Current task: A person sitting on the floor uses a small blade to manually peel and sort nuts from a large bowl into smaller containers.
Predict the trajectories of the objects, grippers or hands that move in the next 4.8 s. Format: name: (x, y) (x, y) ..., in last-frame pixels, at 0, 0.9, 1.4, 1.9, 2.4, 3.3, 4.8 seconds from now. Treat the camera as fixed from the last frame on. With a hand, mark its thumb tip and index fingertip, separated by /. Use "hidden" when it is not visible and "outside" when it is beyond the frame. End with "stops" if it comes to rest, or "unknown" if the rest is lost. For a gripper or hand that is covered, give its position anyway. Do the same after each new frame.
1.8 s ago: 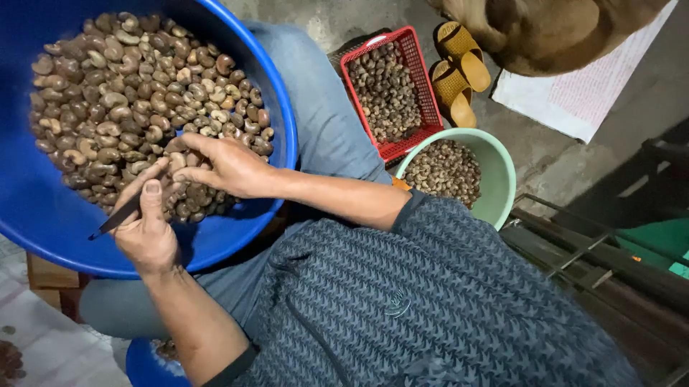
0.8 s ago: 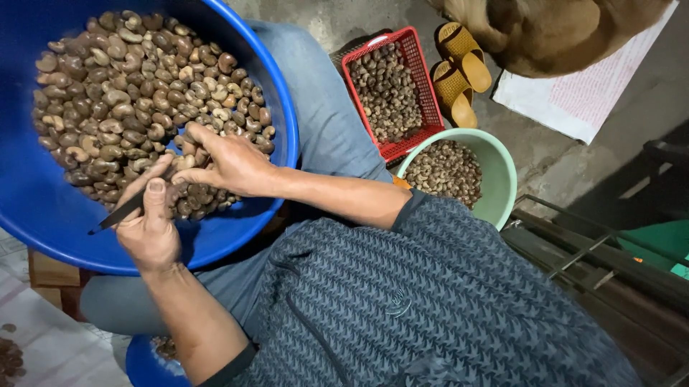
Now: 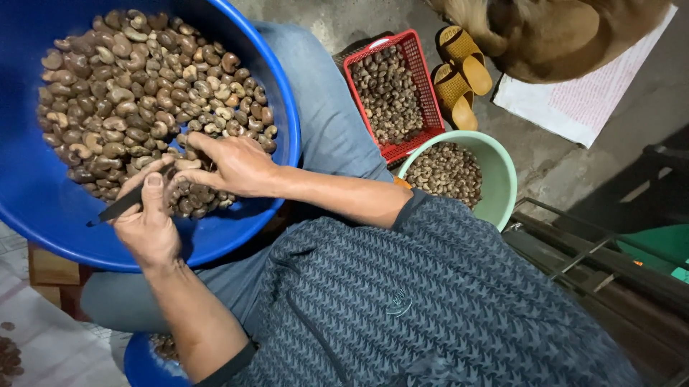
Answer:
left hand: (153, 177)/(153, 164) (163, 178)/(163, 167) (166, 179)/(167, 166) (171, 181)/(171, 168) (174, 179)/(171, 168) (145, 173)/(148, 163) (149, 180)/(146, 166)
right hand: (185, 176)/(192, 143) (187, 171)/(184, 142) (186, 173)/(181, 144) (187, 173)/(178, 144) (188, 172)/(180, 142) (446, 163)/(451, 149) (177, 155)/(164, 145)

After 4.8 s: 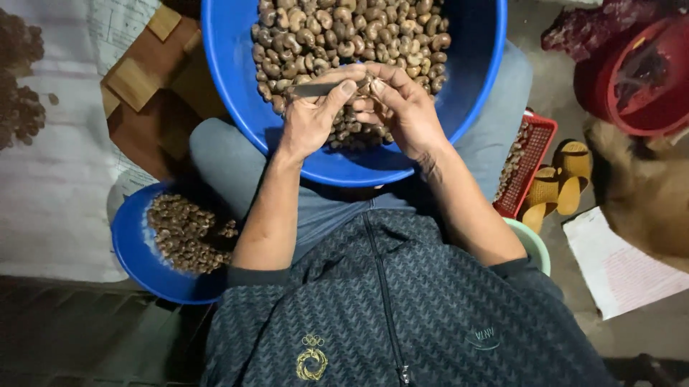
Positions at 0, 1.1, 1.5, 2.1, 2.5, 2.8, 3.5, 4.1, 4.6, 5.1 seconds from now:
small dark peeling blade: (321, 89) (325, 93) (327, 97) (330, 100) (327, 97) (328, 98) (334, 103) (331, 96) stops
cashew nut: (367, 85) (372, 91) (383, 86) stops
left hand: (351, 88)/(360, 75) (357, 94)/(365, 77) (367, 102)/(375, 88) (369, 104)/(377, 87) (364, 96)/(371, 79) (365, 95)/(371, 81) (374, 104)/(379, 87) (367, 98)/(374, 85) (367, 96)/(373, 83) (365, 93)/(371, 79)
right hand: (378, 85)/(366, 68) (370, 108)/(375, 80) (378, 102)/(388, 87) (374, 99)/(382, 86) (374, 100)/(384, 87) (373, 102)/(383, 88) (371, 102)/(379, 82) (373, 102)/(382, 90) (372, 102)/(386, 81) (378, 99)/(377, 92)

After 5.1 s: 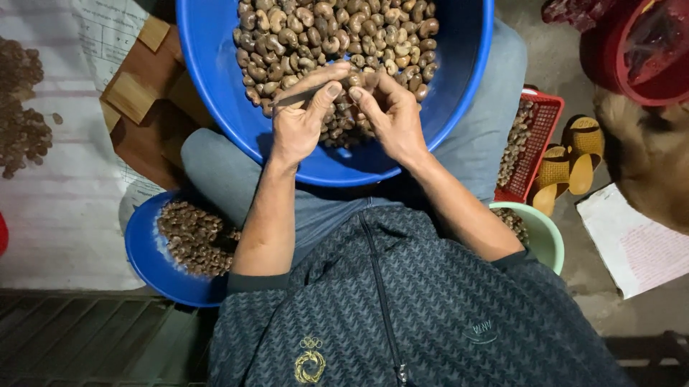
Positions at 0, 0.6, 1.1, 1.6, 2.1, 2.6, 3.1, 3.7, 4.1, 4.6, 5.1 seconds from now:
small dark peeling blade: (301, 96) (303, 97) (303, 99) (306, 100) (280, 86) (285, 82) (280, 83) (277, 81) (308, 97) (308, 101) (313, 104)
cashew nut: (355, 81) (359, 76) (361, 77) (358, 81) (564, 108) hidden hidden hidden hidden hidden hidden
left hand: (339, 90)/(344, 75) (341, 94)/(347, 78) (340, 97)/(347, 82) (343, 100)/(349, 84) (312, 75)/(314, 59) (315, 73)/(317, 58) (311, 74)/(315, 61) (302, 73)/(307, 61) (338, 99)/(345, 89) (340, 100)/(345, 88) (345, 103)/(351, 93)
right hand: (355, 94)/(355, 87) (364, 89)/(356, 65) (368, 88)/(356, 62) (359, 98)/(357, 67) (548, 99)/(565, 85) (493, 223)/(510, 212) (489, 97)/(486, 70) (349, 97)/(345, 74) (352, 105)/(354, 77) (354, 111)/(355, 84) (353, 111)/(354, 87)

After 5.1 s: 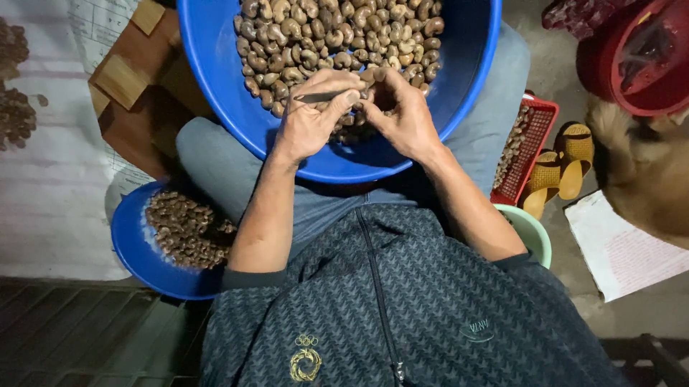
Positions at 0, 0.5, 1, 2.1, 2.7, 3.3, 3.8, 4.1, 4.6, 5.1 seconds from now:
cashew nut: (366, 92) (368, 94) (367, 93) (372, 86) (372, 88) (370, 90) (375, 90) (378, 86) (380, 85) (375, 90)
right hand: (363, 106)/(364, 81) (364, 105)/(362, 81) (362, 107)/(363, 79) (373, 99)/(366, 73) (370, 102)/(370, 84) (375, 101)/(365, 78) (378, 101)/(367, 78) (385, 97)/(370, 76) (387, 96)/(368, 75) (378, 102)/(366, 79)

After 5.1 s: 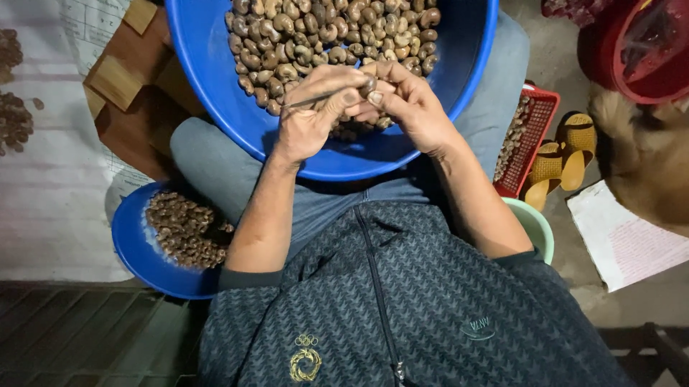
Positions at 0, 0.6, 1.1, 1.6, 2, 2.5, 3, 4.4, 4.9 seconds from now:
small dark peeling blade: (317, 98) (293, 78) (290, 77) (256, 67) (244, 62) (286, 52) (268, 50) (269, 103) (269, 109)
left hand: (353, 99)/(358, 80) (325, 70)/(330, 55) (321, 72)/(325, 56) (292, 55)/(296, 36) (273, 54)/(280, 34) (305, 55)/(313, 39) (287, 45)/(295, 31) (303, 97)/(310, 84) (305, 103)/(309, 88)
right hand: (373, 96)/(361, 73) (542, 112)/(552, 96) (513, 216)/(520, 218) (484, 90)/(483, 49) (337, 56)/(334, 49) (346, 54)/(334, 48) (327, 69)/(323, 62) (320, 99)/(314, 60) (325, 97)/(320, 63)

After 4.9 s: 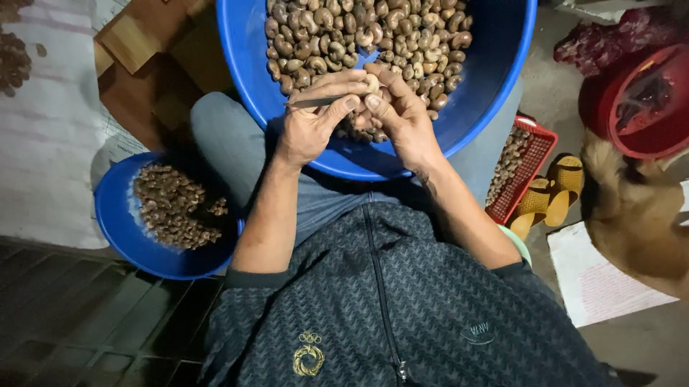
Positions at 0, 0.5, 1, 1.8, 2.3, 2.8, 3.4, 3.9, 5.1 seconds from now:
small dark peeling blade: (319, 102) (311, 101) (325, 106) (331, 108) (323, 102) (327, 105) (321, 102) (332, 107) (336, 109)
cashew nut: (370, 84) (370, 90) (375, 94) (373, 99) (368, 102) (373, 98) (370, 99) (375, 96) (378, 103)
left hand: (355, 103)/(363, 89) (350, 99)/(357, 83) (360, 110)/(369, 98) (365, 113)/(372, 100) (358, 101)/(361, 88) (359, 106)/(366, 94) (356, 101)/(361, 85) (364, 107)/(372, 94) (367, 114)/(374, 100)
right hand: (372, 100)/(369, 67) (366, 110)/(363, 71) (374, 115)/(371, 77) (371, 118)/(370, 80) (365, 121)/(369, 81) (371, 117)/(366, 84) (371, 115)/(364, 90) (371, 108)/(373, 80) (367, 115)/(379, 94)

